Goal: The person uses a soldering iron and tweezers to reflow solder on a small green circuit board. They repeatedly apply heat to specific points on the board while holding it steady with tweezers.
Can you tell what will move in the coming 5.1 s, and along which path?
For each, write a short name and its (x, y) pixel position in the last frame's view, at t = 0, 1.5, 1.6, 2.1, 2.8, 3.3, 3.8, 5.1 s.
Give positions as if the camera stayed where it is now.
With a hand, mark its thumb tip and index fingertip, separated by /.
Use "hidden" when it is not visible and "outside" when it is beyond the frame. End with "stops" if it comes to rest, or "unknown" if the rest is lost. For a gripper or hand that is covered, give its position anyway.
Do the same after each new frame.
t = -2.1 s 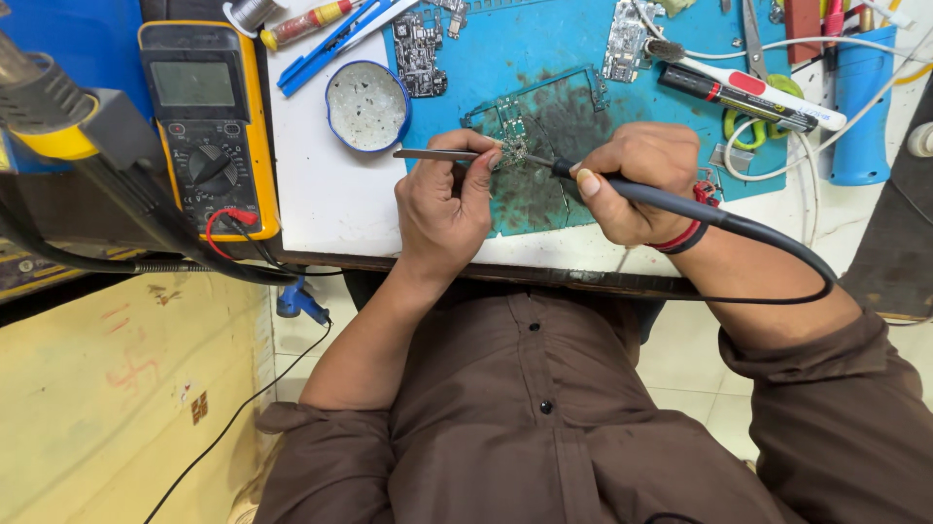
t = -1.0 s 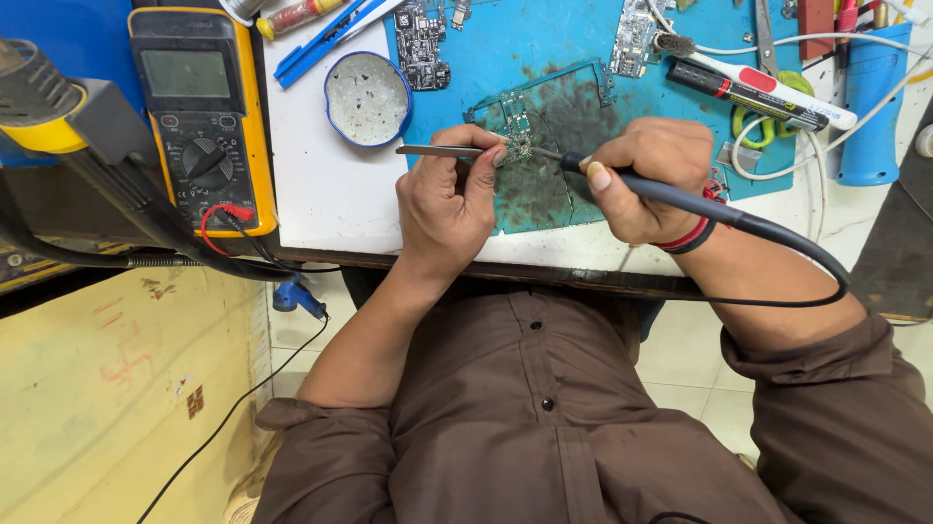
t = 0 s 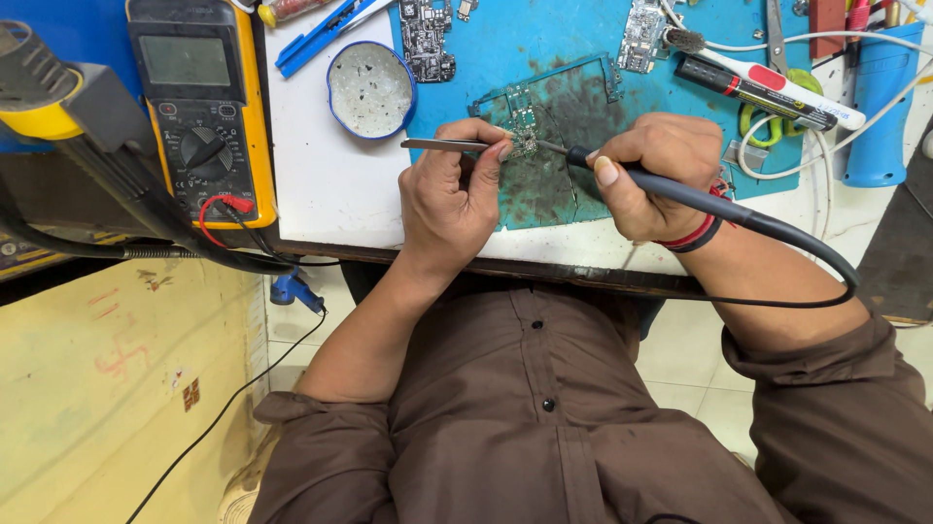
black soldering iron: (653, 182) (652, 183) (653, 184) (654, 185) (649, 187) (647, 187) (648, 189) (545, 139)
metal tweezers: (459, 144) (458, 146) (458, 146) (457, 144) (458, 145) (459, 145) (460, 146) (370, 181)
small green circuit board: (522, 116) (522, 118) (522, 117) (522, 117) (521, 118) (521, 119) (522, 119) (502, 126)
left hand: (503, 142)/(494, 134) (506, 143)/(497, 135) (505, 140)/(496, 132) (504, 140)/(496, 132) (504, 140)/(496, 132) (506, 143)/(497, 135) (508, 144)/(499, 136) (418, 162)/(401, 146)
right hand: (598, 158)/(609, 164) (602, 162)/(610, 165) (602, 161)/(611, 164) (603, 161)/(612, 168) (596, 164)/(608, 169) (595, 163)/(604, 170) (594, 163)/(602, 170) (510, 162)/(519, 102)

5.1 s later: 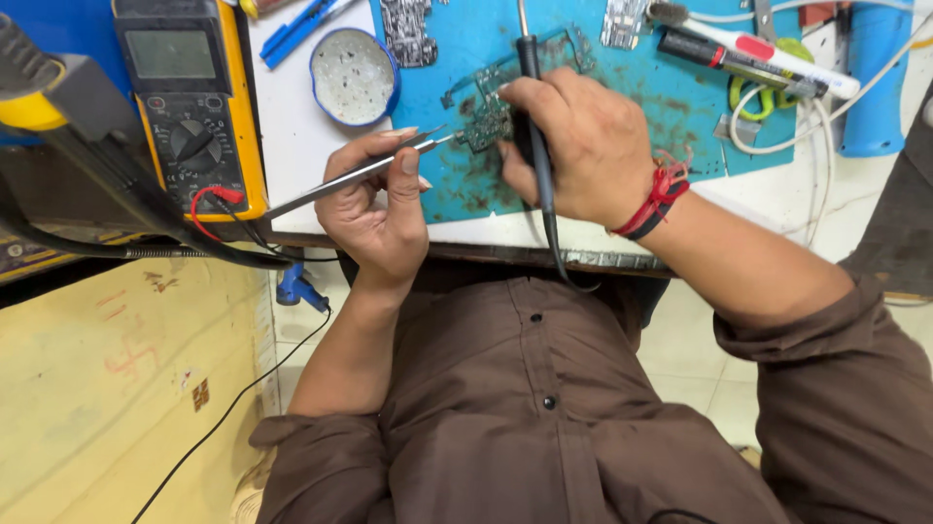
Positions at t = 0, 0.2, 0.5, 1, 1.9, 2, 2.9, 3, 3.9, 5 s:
black soldering iron: (535, 124) (531, 110) (534, 127) (659, 157) (654, 175) stops
metal tweezers: (362, 172) (350, 155) (354, 155) (442, 121) (456, 126) stops
small green circuit board: (491, 112) (490, 108) (488, 114) (510, 117) stops
left hand: (409, 151)/(391, 136) (390, 132)/(375, 119) (397, 137)/(382, 121) (495, 117)/(488, 109) (507, 126)/(500, 118) stops
right hand: (501, 148)/(507, 87) (469, 151)/(506, 63) (497, 156)/(511, 86) (611, 141)/(621, 131) (606, 155)/(615, 153) stops

